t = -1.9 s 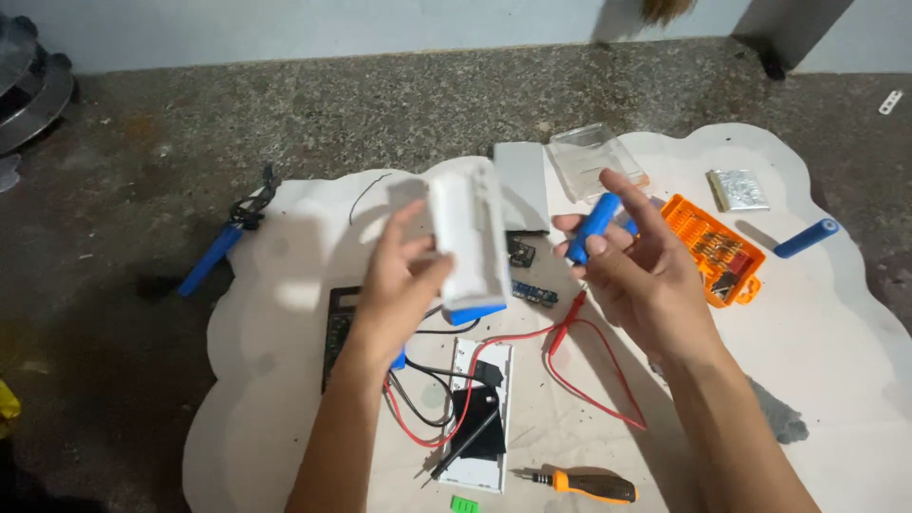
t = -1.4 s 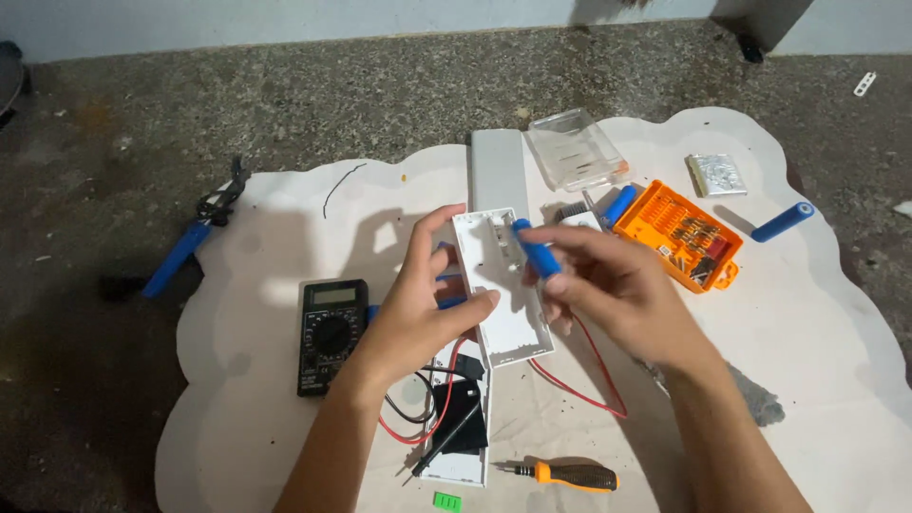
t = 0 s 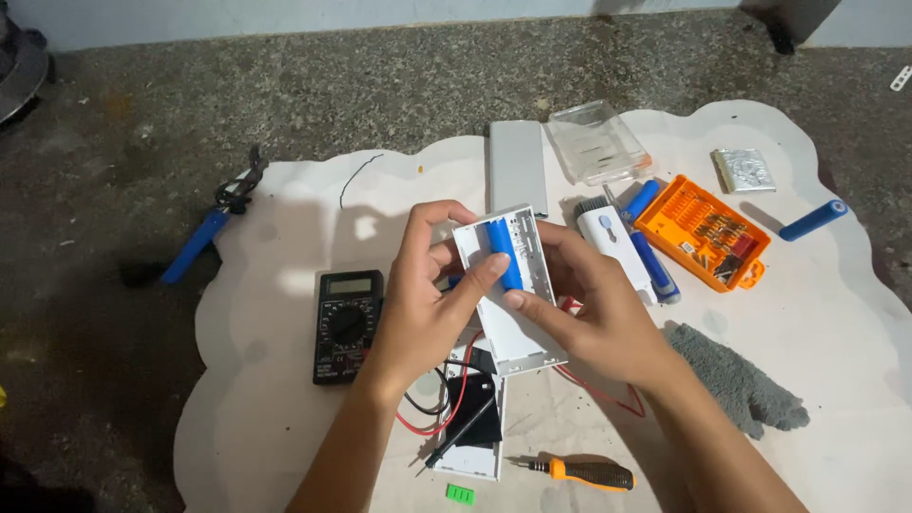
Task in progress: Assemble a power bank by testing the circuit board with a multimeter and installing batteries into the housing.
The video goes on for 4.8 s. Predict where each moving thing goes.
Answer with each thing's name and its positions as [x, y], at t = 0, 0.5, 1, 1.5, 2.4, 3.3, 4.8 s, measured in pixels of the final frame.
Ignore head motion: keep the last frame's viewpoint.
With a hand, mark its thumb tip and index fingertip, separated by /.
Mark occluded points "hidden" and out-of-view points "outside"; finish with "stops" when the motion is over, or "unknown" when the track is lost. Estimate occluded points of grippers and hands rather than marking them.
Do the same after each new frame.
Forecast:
white plastic power bank housing: [513, 292] [507, 288] [476, 272] [382, 240] [510, 293] [528, 310] [514, 304]
blue cylindrical battery: [504, 255] [508, 268] [468, 248] [359, 211] [480, 260] [500, 275] [473, 278]
blue cylindrical battery: hidden hidden hidden [476, 256] [552, 222] [598, 257] [494, 272]
left hand: [498, 269]/[472, 221] [508, 285]/[471, 234] [471, 257]/[427, 206] [343, 200]/[332, 180] [450, 230]/[469, 227] [471, 259]/[493, 244] [489, 272]/[497, 241]
right hand: [515, 307]/[514, 233] [519, 312]/[511, 246] [529, 287]/[519, 213] [524, 279]/[516, 268] [580, 242]/[577, 211] [621, 220]/[614, 190] [580, 264]/[568, 219]

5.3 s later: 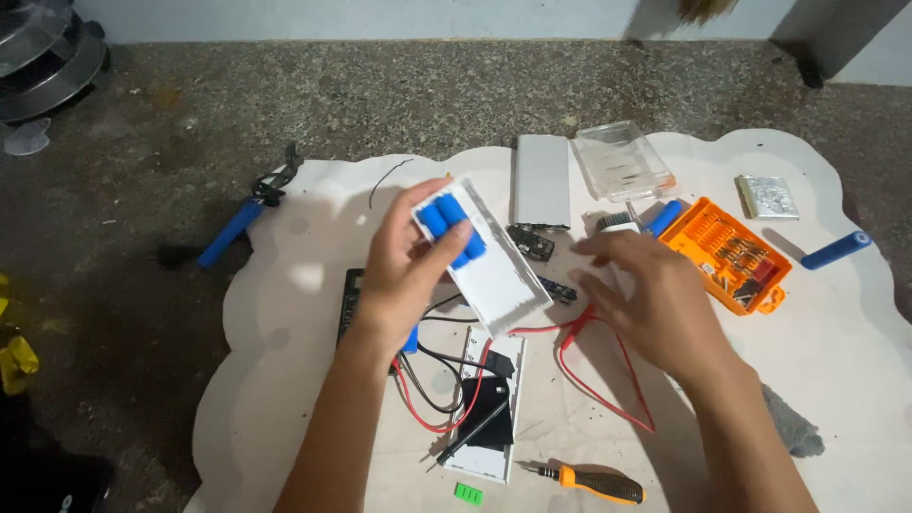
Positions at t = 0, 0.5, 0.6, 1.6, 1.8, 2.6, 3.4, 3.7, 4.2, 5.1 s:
white plastic power bank housing: [482, 256] [413, 197] [421, 193] [497, 220] [507, 230] [525, 235] [353, 174] [373, 176] [417, 195] [509, 236]
blue cylindrical battery: [442, 235] [376, 210] [384, 207] [457, 224] [467, 233] [488, 247] [325, 203] [341, 202] [377, 209] [469, 243]
blue cylindrical battery: [462, 225] [380, 190] [387, 187] [467, 205] [484, 215] [494, 231] [323, 183] [340, 182] [380, 188] [478, 226]
blue cylindrical battery: hidden [482, 302] [484, 303] [608, 220] [559, 247] [633, 203] [523, 307] [525, 311] [528, 318] [528, 318]
blue cylindrical battery: [410, 339] [410, 339] [410, 339] [410, 339] [410, 339] [410, 339] [410, 339] [410, 339] [405, 356] [543, 261]
left hand: [465, 233]/[449, 183] [334, 190]/[341, 168] [344, 186]/[350, 165] [449, 211]/[447, 181] [458, 216]/[457, 186] [466, 235]/[485, 225] [305, 184]/[285, 174] [320, 179]/[302, 164] [379, 183]/[335, 152] [487, 222]/[441, 175]
right hand: [583, 286]/[579, 253] [497, 323]/[496, 300] [496, 322]/[493, 296] [597, 258]/[606, 192] [569, 276]/[562, 235] [629, 237]/[635, 195] [527, 327]/[520, 296] [467, 331]/[460, 328] [412, 354]/[406, 351] [540, 272]/[548, 255]

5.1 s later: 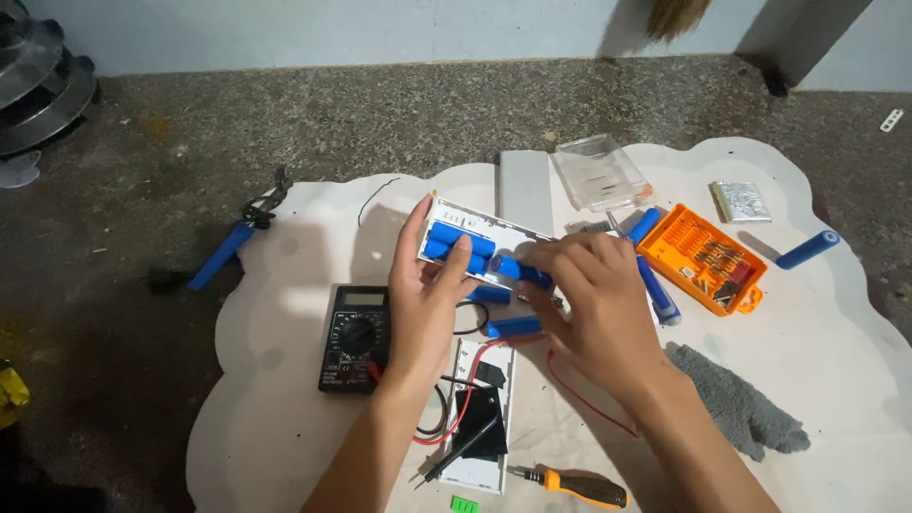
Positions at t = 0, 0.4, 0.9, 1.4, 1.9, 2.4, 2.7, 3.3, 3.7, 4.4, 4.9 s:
white plastic power bank housing: [492, 248] [495, 247] [483, 233] [491, 234] [505, 232] [427, 202] [436, 206] [406, 208] [497, 254] stops
blue cylindrical battery: [455, 256] [465, 261] [443, 246] [450, 247] [462, 245] [395, 228] [404, 233] [373, 226] [460, 256] stops
blue cylindrical battery: [462, 239] [471, 241] [448, 227] [454, 228] [468, 226] [416, 206] [402, 215] [374, 207] [468, 240] [474, 240] [476, 239]
blue cylindrical battery: [523, 271] [521, 274] [515, 258] [523, 257] [530, 257] [466, 225] [464, 227] [441, 231] [524, 286] stops
blue cylindrical battery: [487, 294] [487, 294] [487, 294] [487, 294] [487, 294] [487, 294] [477, 292] [505, 278] [552, 263] [607, 244] [557, 279]
left hand: [470, 236]/[425, 192] [474, 240]/[433, 190] [477, 248]/[413, 204] [487, 259]/[437, 217] [472, 247]/[441, 205] [428, 234]/[393, 209] [428, 236]/[406, 220] [401, 218]/[347, 198] [490, 257]/[429, 223] [498, 263]/[448, 217] [495, 264]/[450, 217]
right hand: [522, 282]/[529, 264] [527, 282]/[524, 270] [584, 250]/[590, 202] [548, 276]/[552, 225] [566, 258]/[558, 231] [572, 248]/[570, 230] [503, 297]/[498, 287] [507, 288]/[505, 269] [547, 275]/[548, 249] [603, 263]/[635, 195] [547, 300]/[559, 280]

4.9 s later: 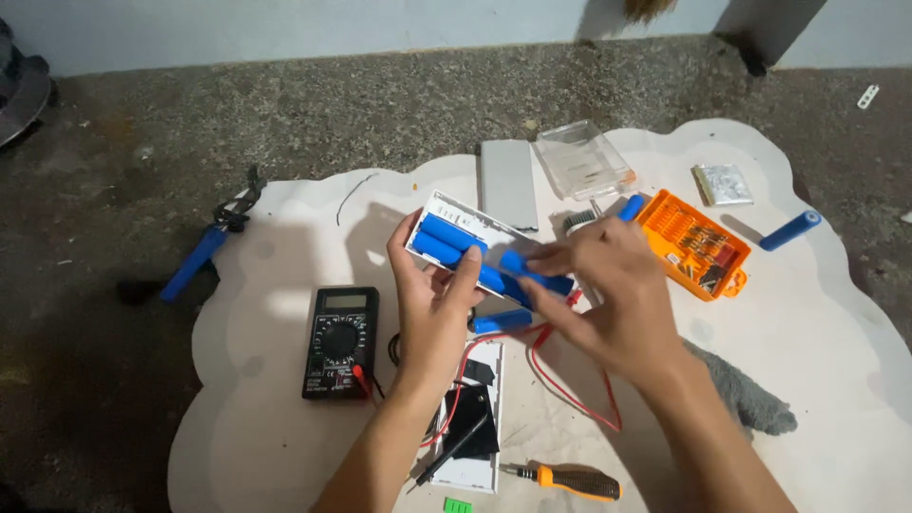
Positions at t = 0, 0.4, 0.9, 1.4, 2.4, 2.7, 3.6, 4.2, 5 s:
white plastic power bank housing: [480, 251] [481, 253] [463, 240] [476, 245] [472, 241] [465, 233] [424, 232] [402, 229] [483, 254]
blue cylindrical battery: [443, 254] [445, 255] [421, 244] [431, 249] [428, 251] [420, 242] [390, 213] [370, 205] [449, 227]
blue cylindrical battery: [453, 235] [458, 238] [428, 227] [441, 233] [435, 233] [427, 224] [412, 202] [391, 196] [468, 223]
blue cylindrical battery: [502, 322] [502, 322] [502, 322] [502, 322] [502, 322] [502, 322] [502, 322] [494, 321] [528, 274]
blue cylindrical battery: [506, 286] [497, 286] [491, 276] [501, 276] [498, 268] [493, 265] [426, 284] [404, 277] [474, 297]
blue cylindrical battery: [536, 272] [516, 270] [499, 259] [507, 259] [504, 251] [501, 247] [444, 278] [421, 270] [493, 292]
left hand: [473, 260]/[426, 213] [477, 263]/[429, 214] [462, 253]/[394, 203] [434, 236]/[395, 203] [441, 240]/[401, 206] [451, 251]/[425, 221] [447, 238]/[416, 195] [408, 223]/[393, 201] [475, 245]/[471, 226]
right hand: [527, 294]/[538, 273] [513, 286]/[518, 271] [551, 256]/[547, 212] [534, 269]/[536, 228] [537, 267]/[538, 214] [530, 273]/[535, 218] [522, 268]/[523, 231] [496, 335]/[493, 317] [530, 264]/[532, 232]

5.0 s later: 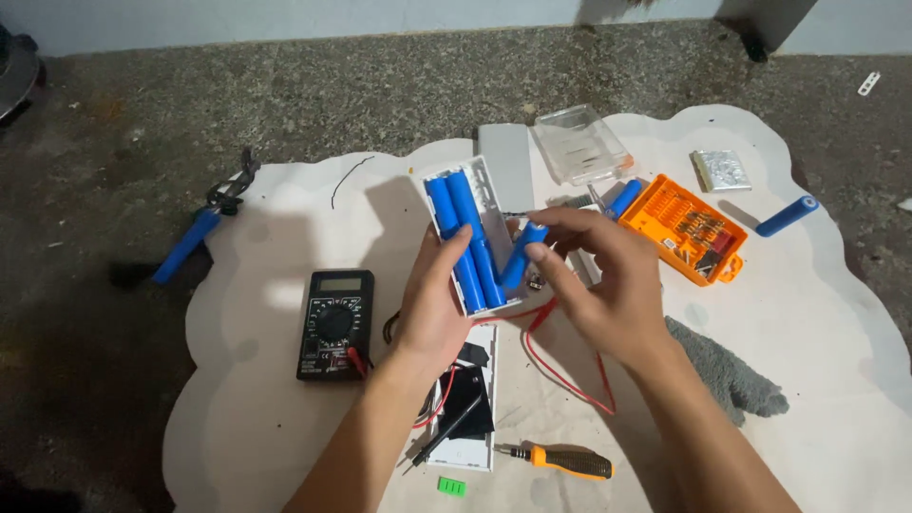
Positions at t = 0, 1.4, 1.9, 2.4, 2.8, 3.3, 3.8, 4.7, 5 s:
white plastic power bank housing: [477, 237] [388, 211] [403, 216] [488, 248] [473, 243] [459, 235] [486, 242] stops
blue cylindrical battery: [443, 208] [356, 193] [373, 195] [458, 218] [441, 215] [432, 211] [462, 211] [452, 211] [456, 215]
blue cylindrical battery: [463, 204] [375, 181] [391, 185] [477, 213] [460, 208] [451, 204] [484, 206] [474, 207] [477, 212]
blue cylindrical battery: [523, 256] [508, 294] stops
blue cylindrical battery: [467, 279] [393, 263] [407, 264] [476, 293] [466, 291] [454, 282] [470, 285] stops
blue cylindrical battery: [487, 274] [410, 253] [425, 257] [494, 285] [482, 282] [470, 280] [490, 287] stops
blue cylindrical battery: [624, 198] [623, 202] [623, 181] [517, 260] [496, 274] [487, 270] [511, 278] stops
left hand: [470, 226]/[466, 207] [397, 202]/[386, 178] [409, 210]/[400, 183] [476, 242]/[474, 220] [468, 237]/[459, 215] [486, 247]/[454, 204] [501, 254]/[483, 200] [503, 253]/[478, 196] [495, 250]/[480, 203]
right hand: [525, 246]/[528, 213] [617, 225]/[606, 198] [623, 194]/[624, 179] [523, 259]/[520, 228] [502, 271]/[485, 241] [533, 246]/[520, 223] [539, 234]/[541, 181] [540, 241]/[533, 204] [541, 244]/[530, 212]

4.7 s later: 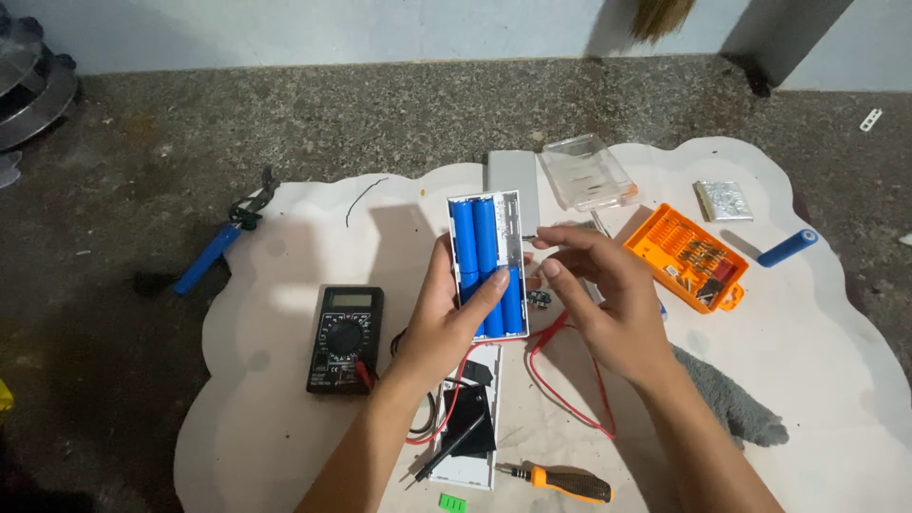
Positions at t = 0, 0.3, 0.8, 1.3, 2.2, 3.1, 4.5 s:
white plastic power bank housing: [489, 266] [491, 271] [487, 271] [445, 246] [425, 239] [522, 293] [509, 282]
blue cylindrical battery: [465, 237] [468, 241] [464, 241] [417, 224] [401, 217] [503, 262] [493, 254]
blue cylindrical battery: [486, 234] [488, 238] [484, 238] [438, 218] [420, 212] [523, 261] [510, 253]
blue cylindrical battery: [516, 318] [516, 318] [516, 318] [516, 318] [494, 306] [542, 259] [537, 254]
blue cylindrical battery: [473, 306] [474, 310] [471, 309] [440, 294] [417, 279] [498, 320] [492, 310]
blue cylindrical battery: [493, 309] [494, 313] [492, 315] [459, 292] [438, 283] [516, 333] [510, 323]
blue cylindrical battery: [513, 301] [514, 304] [511, 306] [477, 283] [454, 274] [536, 330] [525, 317]
left hand: [513, 279]/[489, 222] [505, 276]/[491, 229] [509, 279]/[490, 243] [462, 249]/[439, 214] [454, 249]/[423, 211] [548, 299]/[529, 262] [526, 305]/[509, 254]
right hand: [548, 268]/[542, 232] [549, 271]/[539, 239] [550, 272]/[542, 237] [594, 237]/[592, 196] [493, 326]/[491, 293] [542, 263]/[554, 212] [530, 269]/[554, 222]

